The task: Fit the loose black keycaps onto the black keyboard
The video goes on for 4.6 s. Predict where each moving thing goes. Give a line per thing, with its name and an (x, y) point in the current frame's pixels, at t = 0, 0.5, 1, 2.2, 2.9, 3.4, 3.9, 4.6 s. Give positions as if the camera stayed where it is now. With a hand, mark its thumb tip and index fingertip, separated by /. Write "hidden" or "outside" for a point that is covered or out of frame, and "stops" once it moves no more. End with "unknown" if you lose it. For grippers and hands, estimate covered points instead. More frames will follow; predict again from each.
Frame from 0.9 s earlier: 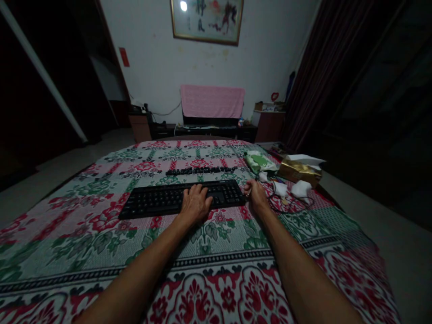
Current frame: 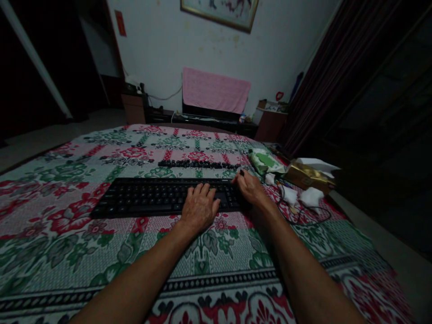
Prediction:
small black and metal keycap puller: (242, 174) (239, 179) (249, 172) (236, 175) (239, 173) (229, 177) (229, 176) (225, 184)
right hand: (238, 175)/(234, 179) (238, 181)/(233, 184) (243, 172)/(241, 175) (231, 175)/(230, 174) (236, 172)/(232, 178) (227, 178)/(227, 176) (227, 171)/(224, 174) (227, 172)/(226, 175)

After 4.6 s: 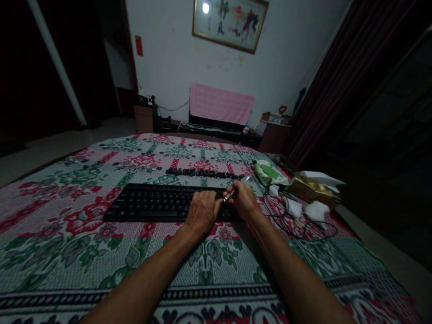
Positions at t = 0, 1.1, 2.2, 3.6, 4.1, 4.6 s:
small black and metal keycap puller: (230, 193) (253, 178) hidden (248, 183) (241, 185) (241, 185)
black keycap: (223, 199) (246, 179) (248, 177) hidden hidden hidden
right hand: (233, 182)/(231, 185) (246, 181)/(247, 181) unknown

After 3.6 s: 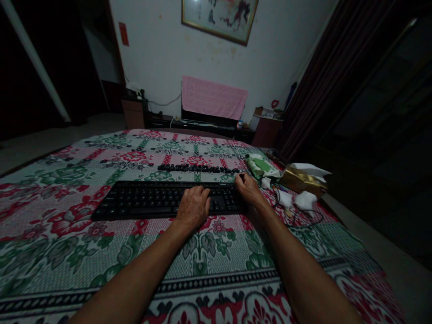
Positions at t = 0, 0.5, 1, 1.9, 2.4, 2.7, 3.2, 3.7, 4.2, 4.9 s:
small black and metal keycap puller: (241, 176) (234, 178) (234, 179) (236, 178) (231, 180) (235, 176) (234, 181) (213, 186) (219, 181) (220, 185)
right hand: (237, 176)/(234, 180) (231, 180)/(229, 180) (231, 180)/(229, 179) (232, 180)/(231, 181) (229, 182)/(227, 183) (232, 178)/(229, 181) (234, 173)/(230, 177) (219, 175)/(215, 180) (223, 172)/(220, 175) (209, 192)/(210, 192)

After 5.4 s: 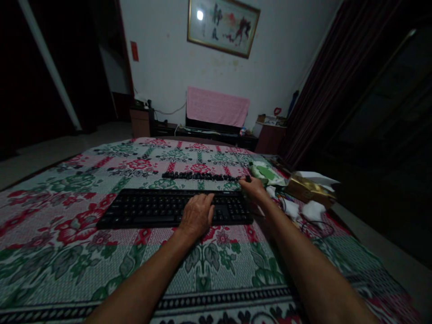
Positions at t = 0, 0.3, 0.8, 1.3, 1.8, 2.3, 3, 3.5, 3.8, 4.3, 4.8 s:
small black and metal keycap puller: (247, 179) (252, 177) (250, 177) (251, 174) (252, 179) (252, 186) (253, 187) (251, 187) (246, 188) (250, 189) (243, 189)
right hand: (240, 182)/(239, 182) (247, 181)/(247, 181) (245, 179)/(248, 180) (248, 175)/(249, 179) unknown

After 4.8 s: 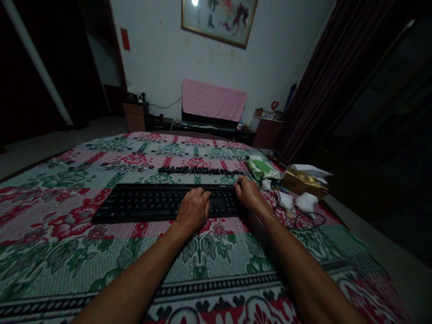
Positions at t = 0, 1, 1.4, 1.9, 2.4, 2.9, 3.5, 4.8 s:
small black and metal keycap puller: (240, 182) (222, 188) (223, 191) (225, 190) (231, 185) (249, 170) (250, 171) (251, 181)
black keycap: hidden (213, 193) (209, 195) (213, 194) (217, 189) (243, 174) (244, 175) hidden
left hand: (208, 201)/(210, 195) (213, 199)/(208, 199) (209, 199)/(209, 199) (212, 200)/(212, 198) (212, 199)/(214, 190) (210, 202)/(215, 196) (208, 198)/(209, 190) (219, 211)/(215, 196)
right hand: (237, 183)/(236, 184) (224, 181)/(222, 183) (211, 195)/(213, 197) (213, 197)/(215, 199) (220, 189)/(221, 187) (246, 173)/(246, 173) (247, 174)/(247, 174) (246, 180)/(245, 180)

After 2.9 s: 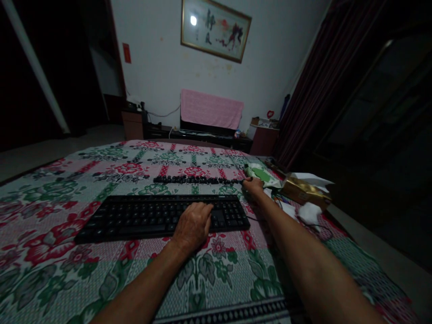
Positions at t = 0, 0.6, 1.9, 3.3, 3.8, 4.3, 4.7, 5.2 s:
small black and metal keycap puller: (248, 179) (249, 179) (251, 191) (249, 193) (245, 194) (240, 197) (243, 195) (242, 194)
left hand: (208, 215)/(213, 208) (206, 211)/(206, 202) (218, 225)/(213, 207) (218, 231)/(215, 208) (218, 231)/(215, 208) (218, 231)/(215, 208) (220, 223)/(216, 205) (247, 198)/(247, 192)
right hand: (245, 182)/(244, 182) (246, 182)/(246, 183) (245, 190)/(244, 190) (244, 196)/(246, 196) (241, 196)/(242, 195) (239, 199)/(240, 199) (240, 198)/(240, 199) (242, 202)/(237, 197)

